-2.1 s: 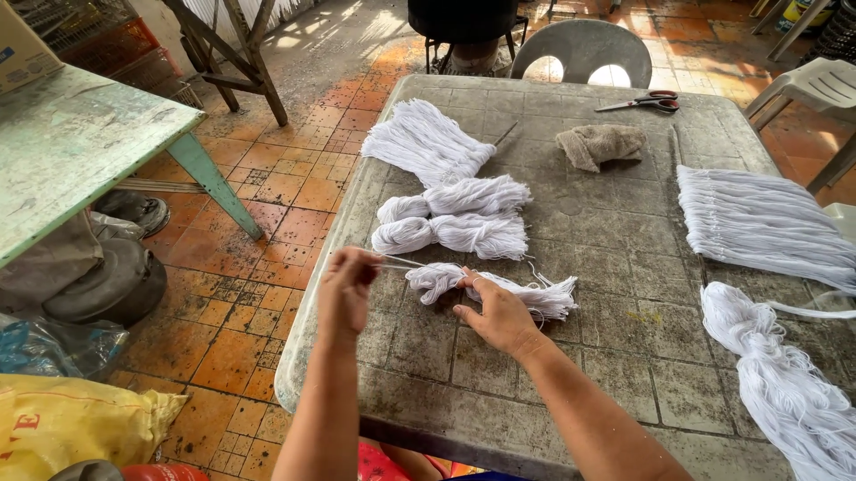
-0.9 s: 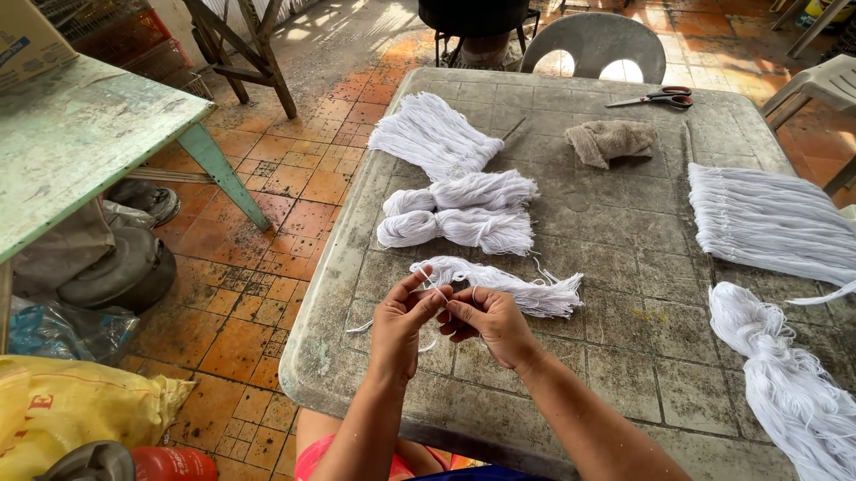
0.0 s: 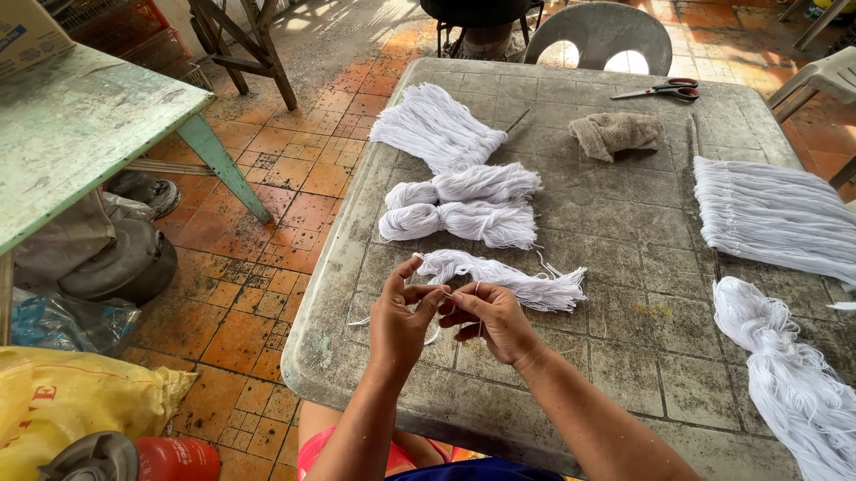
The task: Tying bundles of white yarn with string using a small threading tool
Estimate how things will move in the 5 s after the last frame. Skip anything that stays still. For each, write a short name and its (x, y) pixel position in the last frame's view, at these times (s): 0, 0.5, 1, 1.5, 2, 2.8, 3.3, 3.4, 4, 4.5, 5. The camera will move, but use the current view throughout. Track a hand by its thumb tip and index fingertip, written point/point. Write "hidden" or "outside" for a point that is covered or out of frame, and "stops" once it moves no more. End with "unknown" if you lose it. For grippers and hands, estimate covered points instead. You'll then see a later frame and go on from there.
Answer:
white string strands: (445, 297) (582, 245) (480, 317) (487, 309) (454, 327) (460, 327) (477, 283) (474, 281) (480, 306) (472, 307) (472, 304)
left hand: (441, 295)/(418, 258) (274, 284)/(246, 259) (397, 214)/(394, 198) (489, 318)/(494, 307) (367, 350)/(364, 358) (387, 353)/(379, 354) (359, 344)/(358, 350) (352, 339)/(348, 342) (478, 310)/(476, 301) (476, 311)/(477, 313) (462, 309)/(462, 311)
right hand: (454, 294)/(451, 298) (702, 231)/(698, 225) (489, 320)/(485, 325) (498, 306)/(491, 312) (522, 285)/(525, 297) (523, 284)/(526, 298) (559, 257)/(559, 237) (544, 254)/(554, 239) (472, 308)/(480, 292) (468, 304)/(456, 301) (474, 298)/(471, 301)

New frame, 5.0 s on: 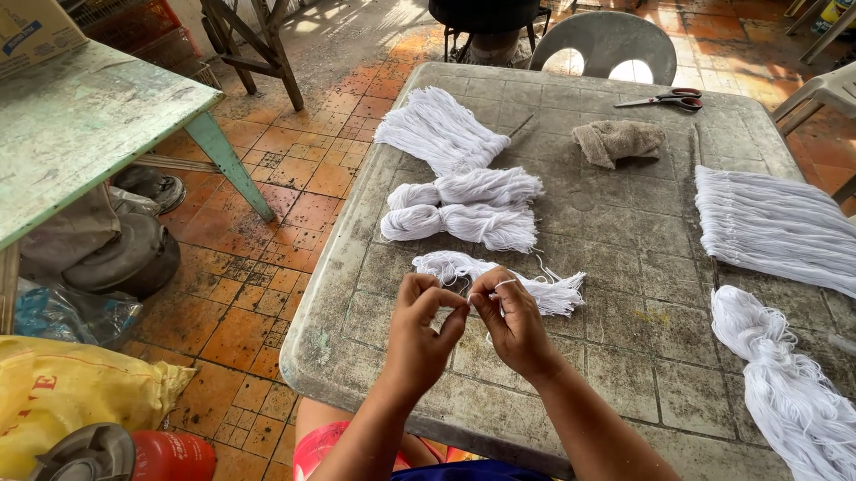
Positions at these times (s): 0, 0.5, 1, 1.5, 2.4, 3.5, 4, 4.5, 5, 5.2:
white string strands: (469, 301) (482, 300) (490, 334) (617, 284) (568, 327) (497, 339) (494, 334) (497, 334) (511, 331) (509, 332)
short white string loop: hidden hidden hidden hidden hidden (431, 302) (428, 297) (428, 296) (413, 296) (416, 299)
left hand: (460, 306)/(460, 307) (462, 303)/(460, 300) (476, 318)/(474, 324) (397, 308)/(395, 304) unknown
right hand: (472, 294)/(469, 298) (494, 287)/(486, 299) (455, 356)/(459, 306) (653, 253)/(694, 219) (447, 305)/(464, 266) (479, 289)/(476, 295) (491, 269)/(491, 281) (487, 270)/(488, 282) (496, 274)/(504, 284) (490, 278)/(500, 288)

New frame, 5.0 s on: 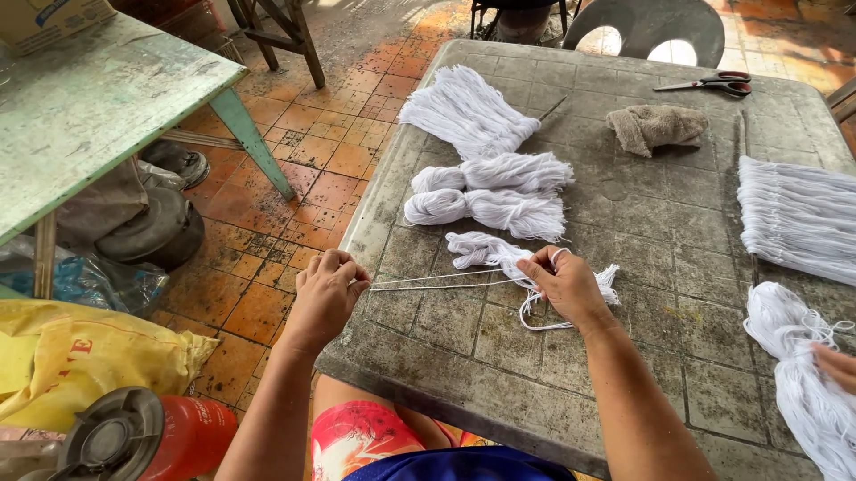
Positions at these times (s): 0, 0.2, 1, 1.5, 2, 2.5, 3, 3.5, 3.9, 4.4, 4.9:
white string strands: (534, 322) (531, 323) (556, 265) (556, 275) (519, 278) (541, 279) (547, 276) (519, 312) (517, 315) (513, 315) (505, 314)
short white string loop: (435, 282) (437, 284) (444, 288) (498, 281) (495, 284) (499, 280) (491, 276) (489, 296) (491, 300) (490, 309) (459, 306)
left hand: (370, 285)/(363, 285) (371, 287)/(364, 288) (388, 274)/(385, 277) (499, 283)/(498, 278) (502, 281)/(499, 286) (493, 285)/(491, 286) (492, 279)/(490, 282) (490, 279)/(500, 271) (486, 277)/(501, 281) (497, 288)/(496, 290) (450, 263)/(455, 269)
right hand: (520, 263)/(528, 274) (514, 267)/(523, 277) (514, 272)/(514, 270) (504, 279)/(504, 275) (499, 282)/(499, 282) (503, 273)/(499, 275) (509, 272)/(506, 280) (515, 281)/(508, 298) (517, 271)/(506, 286) (508, 272)/(501, 292) (504, 276)/(502, 305)

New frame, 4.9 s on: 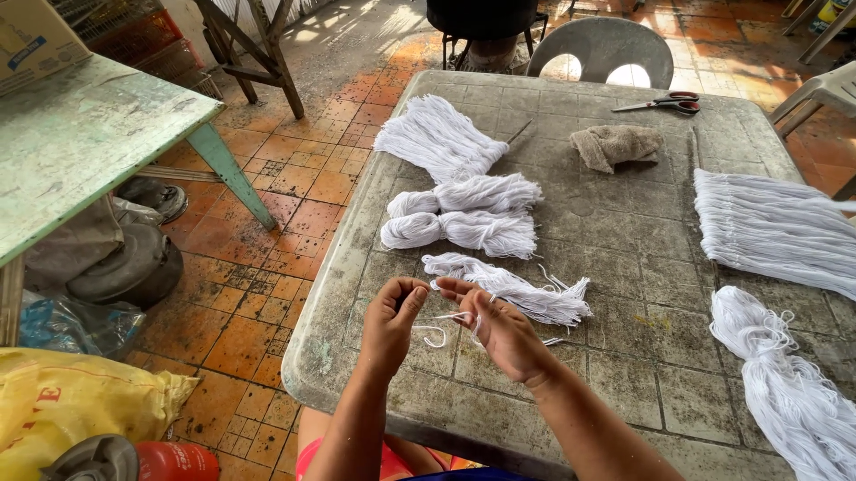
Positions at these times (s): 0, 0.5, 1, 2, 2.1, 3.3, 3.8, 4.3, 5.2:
loose white yarn bundle: (510, 287) (513, 286) (509, 284) (505, 288) (503, 288) (509, 288) (509, 286) (492, 278) (492, 278)
white string strands: (477, 334) (490, 339) (493, 335) (581, 285) (629, 283) (492, 265) (489, 267) (532, 260) (460, 296)
short white string loop: (433, 329) (404, 298) (417, 343) stops
left hand: (423, 287)/(429, 293) (399, 291)/(400, 306) (428, 276)/(424, 274) (429, 254)/(428, 255) (428, 253)/(427, 255) (445, 272)/(437, 275) (386, 248)/(392, 252) (252, 260)/(260, 263) (388, 292)/(391, 293)
right hand: (475, 296)/(474, 325) (469, 294)/(474, 276) (480, 282)/(480, 264) (636, 262)/(649, 281) (748, 273)/(760, 278) (459, 273)/(473, 282) (453, 279)/(461, 270) (492, 249)/(509, 263) (420, 312)/(416, 307)

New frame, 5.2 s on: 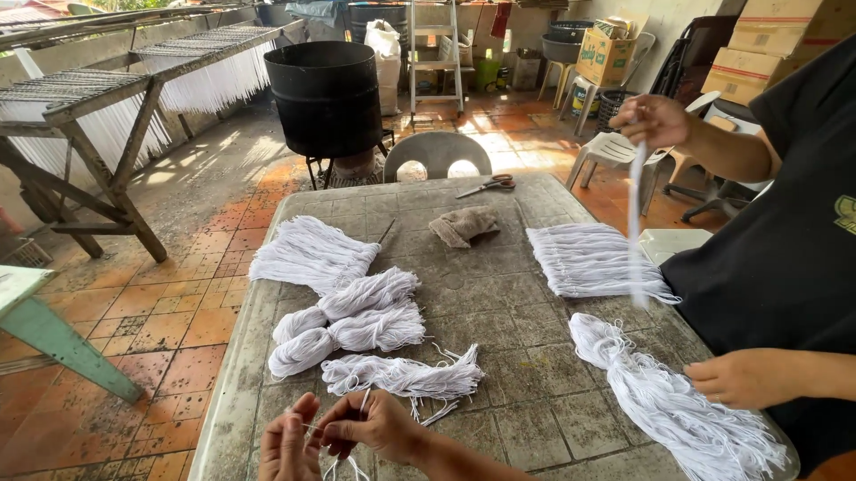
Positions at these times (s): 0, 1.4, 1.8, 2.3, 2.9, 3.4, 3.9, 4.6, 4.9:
white string strands: (365, 400) (415, 417) (420, 412) (413, 410) (413, 417) (418, 405) (383, 392) (361, 411) (374, 392)
left hand: (292, 421)/(295, 421) (250, 473)/outside (261, 465)/(259, 461) (246, 467)/(240, 469) (242, 480)/outside (214, 467)/(216, 474) (343, 413)/(344, 389) (357, 437)/(357, 429) (327, 412)/(325, 406)
right hand: (328, 431)/(323, 427) (385, 375)/(389, 378) (393, 367)/(394, 367) (377, 356)/(379, 360) (367, 372)/(374, 378) (387, 345)/(389, 348) (338, 406)/(339, 406) (337, 419)/(342, 424) (336, 412)/(342, 410)

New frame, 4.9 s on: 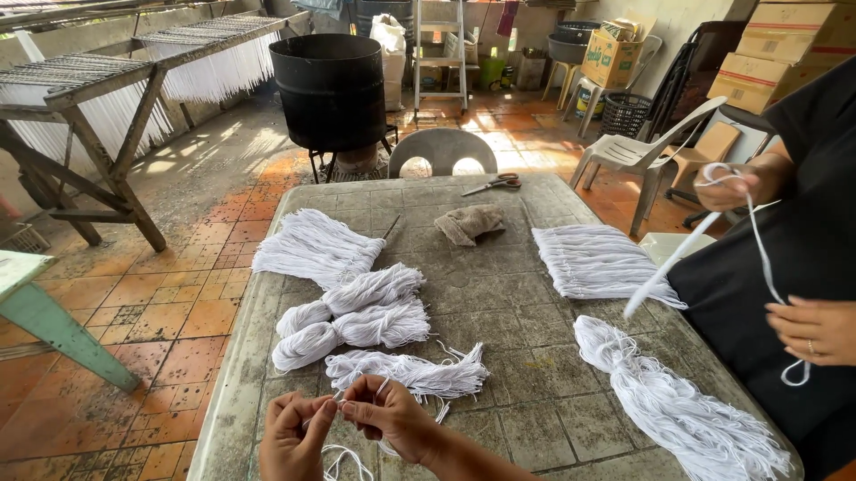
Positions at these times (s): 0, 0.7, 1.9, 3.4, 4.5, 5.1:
white string strands: (381, 389) (392, 389) (372, 423) (381, 355) (387, 359) (395, 353)
left hand: (333, 407)/(330, 401) (333, 412)/(333, 412) (348, 420)/(355, 417) (350, 378)/(339, 360) (344, 382)/(342, 385) (256, 435)/(258, 432)
right hand: (343, 408)/(349, 406) (345, 405)/(346, 408) outside/(329, 458) (358, 378)/(356, 346) (367, 378)/(356, 358) (360, 376)/(351, 365)

